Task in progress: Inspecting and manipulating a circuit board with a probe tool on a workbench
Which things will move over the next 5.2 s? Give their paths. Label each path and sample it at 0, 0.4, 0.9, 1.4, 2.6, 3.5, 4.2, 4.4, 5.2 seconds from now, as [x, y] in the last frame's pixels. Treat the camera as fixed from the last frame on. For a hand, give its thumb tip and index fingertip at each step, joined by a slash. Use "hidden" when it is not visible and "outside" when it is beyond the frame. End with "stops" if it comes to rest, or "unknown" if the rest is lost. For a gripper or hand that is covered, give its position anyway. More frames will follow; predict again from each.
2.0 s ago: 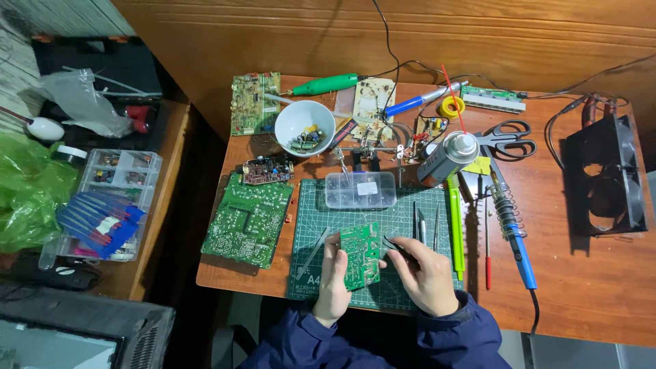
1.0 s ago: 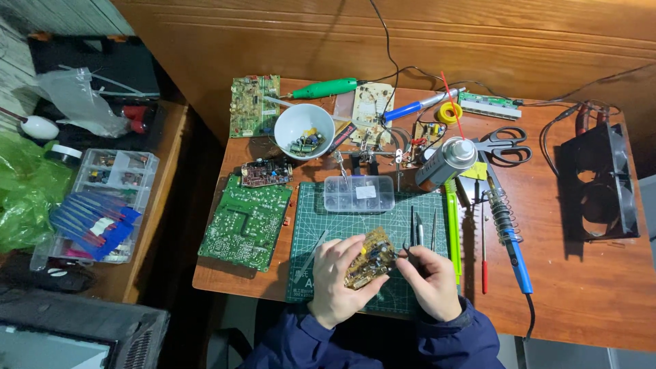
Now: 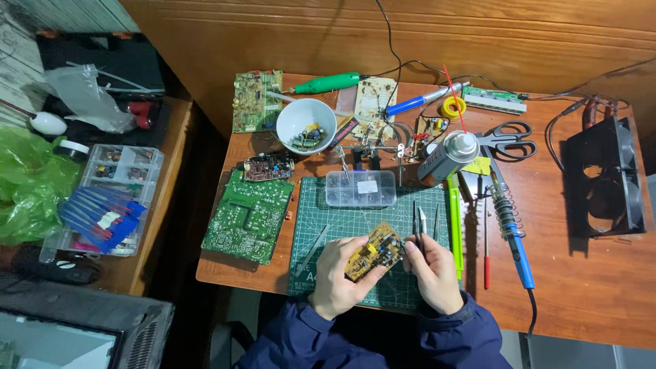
small green and tan circuit board: [373, 254] [370, 257] [371, 258] [368, 255] [361, 250] stops
black curved tweezers: [418, 234] [415, 233] [417, 235] [417, 236] [411, 250] [393, 247] [397, 240] [393, 237] [393, 237]
thin black-handled brush: [415, 223] [415, 223] [415, 223] [415, 223] [415, 223] [415, 223] [415, 223] [415, 223] [423, 239]
left hand: [384, 268]/[365, 239] [381, 269]/[364, 248] [379, 265]/[365, 241] [372, 263]/[365, 241] [362, 257]/[355, 238] [359, 257]/[352, 237] stops
right hand: [408, 244]/[403, 251] [405, 245]/[399, 249] [407, 248]/[399, 243] [407, 248]/[397, 241] [410, 254]/[409, 241] [395, 255]/[392, 245] [398, 240]/[401, 225] [416, 242]/[421, 242] [421, 243]/[426, 247]

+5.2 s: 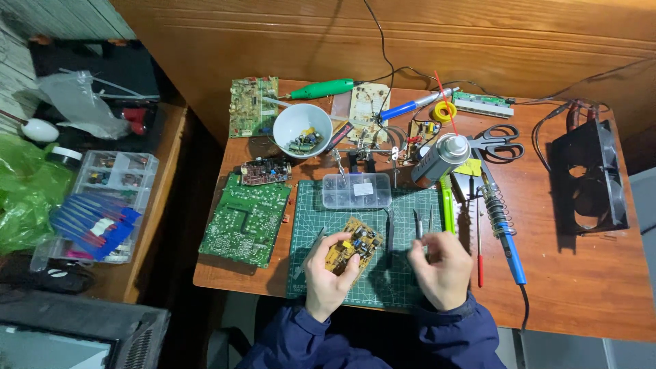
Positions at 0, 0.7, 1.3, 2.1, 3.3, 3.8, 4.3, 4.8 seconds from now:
thin black-handled brush: [418, 238] [433, 270] [420, 276] [418, 276] [429, 263] [426, 264] [426, 286] [408, 285]
translucent gray stick: [313, 246] [313, 246] [313, 246] [313, 246] [313, 246] [313, 246] [302, 245] [286, 225]
left hand: [354, 256]/[348, 238] [359, 257]/[354, 239] [358, 261]/[357, 241] [363, 258]/[363, 239] [368, 260]/[360, 239] [367, 256]/[358, 238] [362, 257]/[356, 226] [361, 258]/[357, 229]
right hand: [416, 243]/[421, 247] [430, 259]/[415, 265] [410, 261]/[396, 266] [402, 255]/[396, 259] [411, 253]/[411, 248] [430, 254]/[432, 277] [399, 257]/[400, 257] [386, 266]/[396, 269]

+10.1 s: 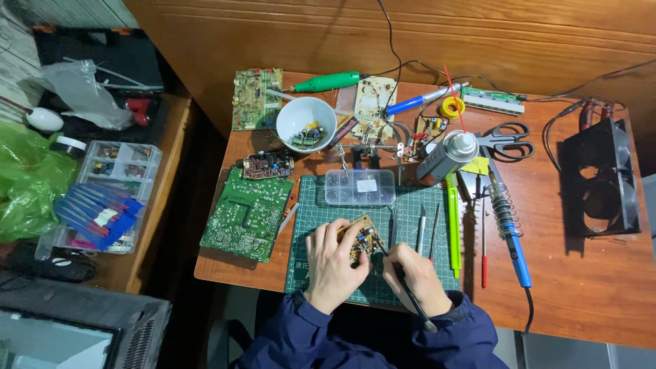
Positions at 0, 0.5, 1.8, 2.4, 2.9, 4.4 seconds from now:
thin black-handled brush: [406, 286] [407, 287] [406, 285] [425, 286] [421, 249] [413, 256]
right hand: [388, 262]/[396, 274] [403, 269]/[399, 278] [383, 262]/[393, 267] [405, 249]/[411, 249] [425, 250]/[424, 244] [411, 259]/[404, 253]

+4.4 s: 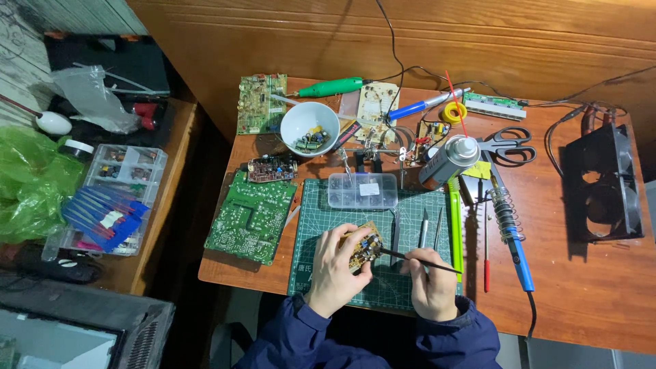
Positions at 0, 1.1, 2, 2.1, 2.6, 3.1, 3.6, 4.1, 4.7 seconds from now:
thin black-handled brush: [415, 259] [420, 265] [421, 255] [421, 257] [418, 260] [421, 262] [420, 261] [427, 261] [438, 268]
left hand: [363, 263]/[366, 229] [363, 263]/[367, 233] [363, 264]/[370, 232] [363, 264]/[368, 233] [363, 264]/[370, 234] [363, 264]/[370, 234] [363, 264]/[370, 235] [362, 264]/[369, 235] [377, 269]/[365, 230]
right hand: [413, 262]/[406, 256] [422, 267]/[410, 264] [426, 259]/[416, 250] [424, 261]/[415, 255] [420, 264]/[407, 259] [423, 263]/[408, 269] [423, 263]/[410, 258] [430, 266]/[422, 256] [444, 268]/[431, 260]

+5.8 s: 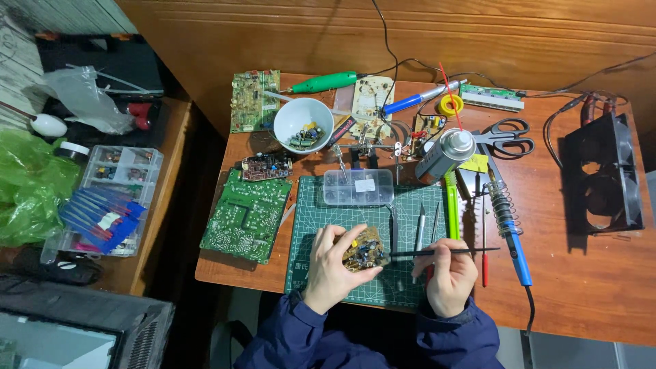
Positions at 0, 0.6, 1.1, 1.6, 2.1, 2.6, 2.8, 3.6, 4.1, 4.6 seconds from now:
thin black-handled brush: [438, 252] [436, 255] [433, 261] [448, 257] [434, 249] [417, 262] [419, 265] [417, 265] stops
left hand: [378, 267]/[363, 225] [375, 267]/[361, 225] [371, 267]/[361, 226] [376, 266]/[360, 228] [374, 261]/[353, 222] [365, 256]/[349, 223] [367, 257]/[349, 222] [367, 253]/[355, 230] stops
right hand: [443, 247]/[430, 249] [440, 251]/[426, 250] [441, 261]/[426, 255] [447, 257]/[436, 247] [430, 248]/[423, 241] [424, 262]/[408, 259] [423, 262]/[407, 269] [416, 265]/[404, 267] [406, 263]/[395, 263] [415, 260]/[405, 264]

